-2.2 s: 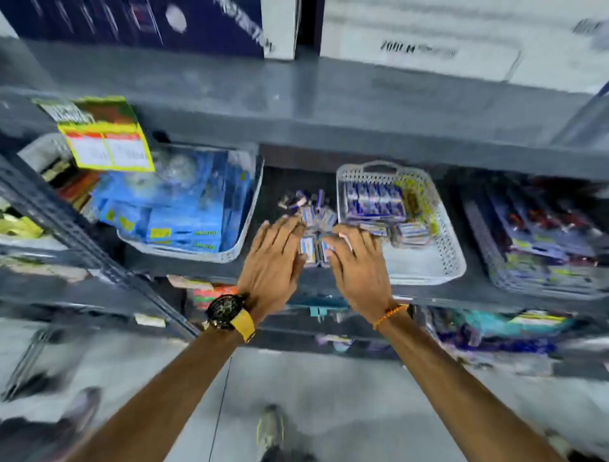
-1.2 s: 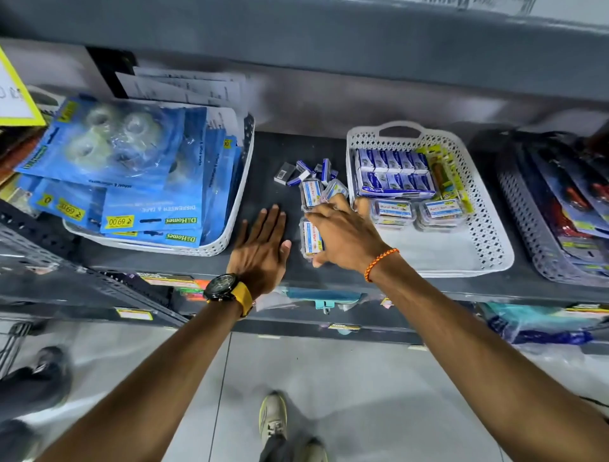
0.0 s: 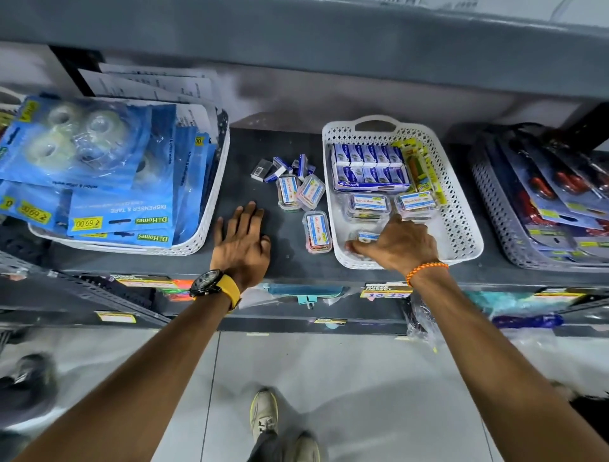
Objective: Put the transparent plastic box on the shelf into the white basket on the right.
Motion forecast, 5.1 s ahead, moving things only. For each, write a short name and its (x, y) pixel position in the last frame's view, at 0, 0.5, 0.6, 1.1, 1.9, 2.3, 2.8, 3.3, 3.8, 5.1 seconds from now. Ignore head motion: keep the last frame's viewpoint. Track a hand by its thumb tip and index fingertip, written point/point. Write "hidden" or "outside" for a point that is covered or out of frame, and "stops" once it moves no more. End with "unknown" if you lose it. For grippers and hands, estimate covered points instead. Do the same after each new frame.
transparent plastic box with label: (310, 191) (310, 191) (310, 191) (306, 189) (357, 173) (421, 225) (413, 239) hidden hidden (421, 238)
right hand: (345, 241)/(395, 224) (338, 249)/(377, 243) (345, 247)/(391, 239) (294, 202)/(314, 181) (327, 178)/(348, 169) (400, 222)/(441, 215) (392, 235)/(437, 226) (378, 261)/(377, 227) (372, 254)/(371, 223) (396, 219)/(395, 199)

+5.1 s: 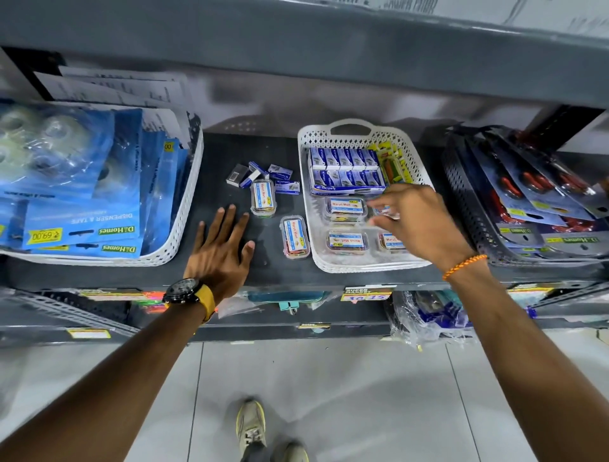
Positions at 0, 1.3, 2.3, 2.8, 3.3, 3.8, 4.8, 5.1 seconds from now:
transparent plastic box with label: (294, 236) (356, 229) (345, 233) stops
transparent plastic box with label: (263, 197) (263, 197) (263, 197) (262, 197) (261, 197) (281, 177) (396, 234) (397, 234)
right hand: (371, 222)/(370, 202) (339, 228)/(383, 237) (318, 234)/(371, 215) (269, 221)/(272, 183) (265, 224)/(266, 181) (263, 195)/(288, 156) (379, 234)/(421, 230) (379, 233)/(420, 227)

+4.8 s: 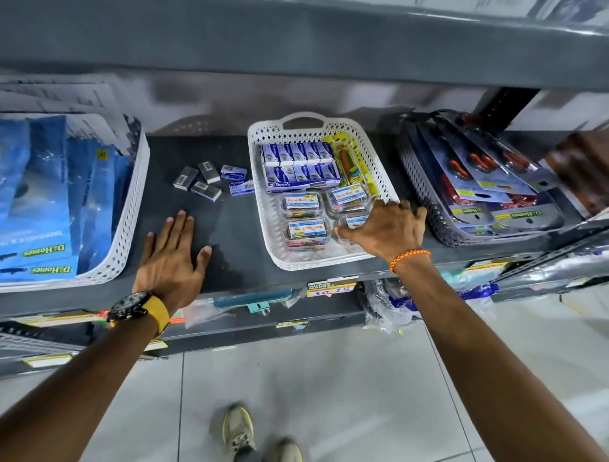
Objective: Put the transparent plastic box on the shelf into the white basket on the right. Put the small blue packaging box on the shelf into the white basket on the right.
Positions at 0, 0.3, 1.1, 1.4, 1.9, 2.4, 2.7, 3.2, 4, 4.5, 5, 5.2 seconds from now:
transparent plastic box with label: (355, 225) (356, 224) (368, 227) stops
small blue packaging box: (207, 191) (207, 191) (207, 191) (207, 191) (198, 188) (279, 164) (277, 169) (271, 172) stops
small blue packaging box: (242, 188) (242, 188) (242, 188) (242, 188) (242, 188) (242, 188) (242, 188) (242, 188) (232, 188) (262, 140) (291, 168) (290, 170)
right hand: (334, 227)/(378, 219) (334, 226)/(376, 216) (214, 192)/(222, 179) (203, 199)/(206, 180) (203, 190)/(204, 180) (289, 162)/(286, 166) (284, 166)/(282, 171) (276, 156)/(280, 171) (249, 184)/(243, 181) (263, 145)/(261, 148) (298, 167)/(300, 171) (293, 170)/(300, 180)

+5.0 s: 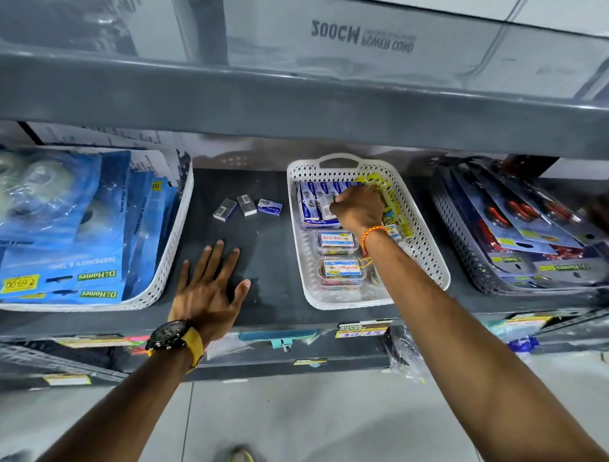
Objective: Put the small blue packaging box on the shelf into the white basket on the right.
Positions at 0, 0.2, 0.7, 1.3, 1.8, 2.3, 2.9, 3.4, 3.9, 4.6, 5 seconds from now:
small blue packaging box: (269, 207) (269, 207) (269, 207) (269, 207) (260, 205) (349, 201) (339, 207) stops
small blue packaging box: (246, 205) (246, 205) (246, 205) (246, 205) (246, 205) (246, 205) (246, 205) (245, 202) (244, 193) (361, 208) (351, 208)
right hand: (334, 206)/(336, 210) (329, 209)/(336, 219) (335, 200)/(327, 208) (305, 196)/(297, 198) (272, 200)/(267, 202) (339, 209)/(349, 207) (344, 199)/(346, 215) (244, 213)/(253, 198) (246, 192)/(253, 188) (358, 202)/(364, 200) (350, 200)/(357, 209)

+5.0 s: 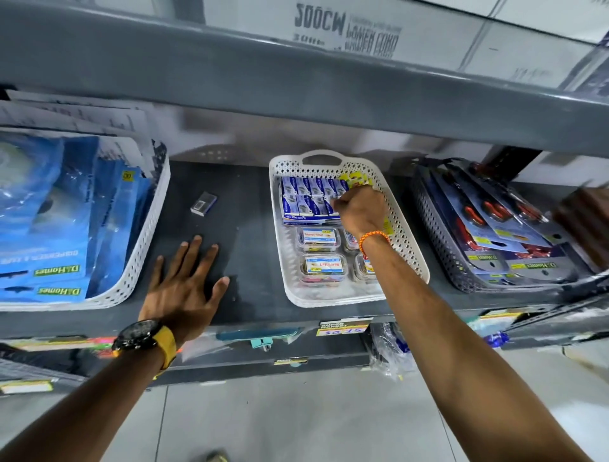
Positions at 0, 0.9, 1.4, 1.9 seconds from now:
small blue packaging box: (204, 203) (197, 209) (287, 167) (351, 198)
right hand: (333, 197)/(339, 205) (196, 218)/(198, 202) (294, 170)/(284, 168) (354, 192)/(350, 191)

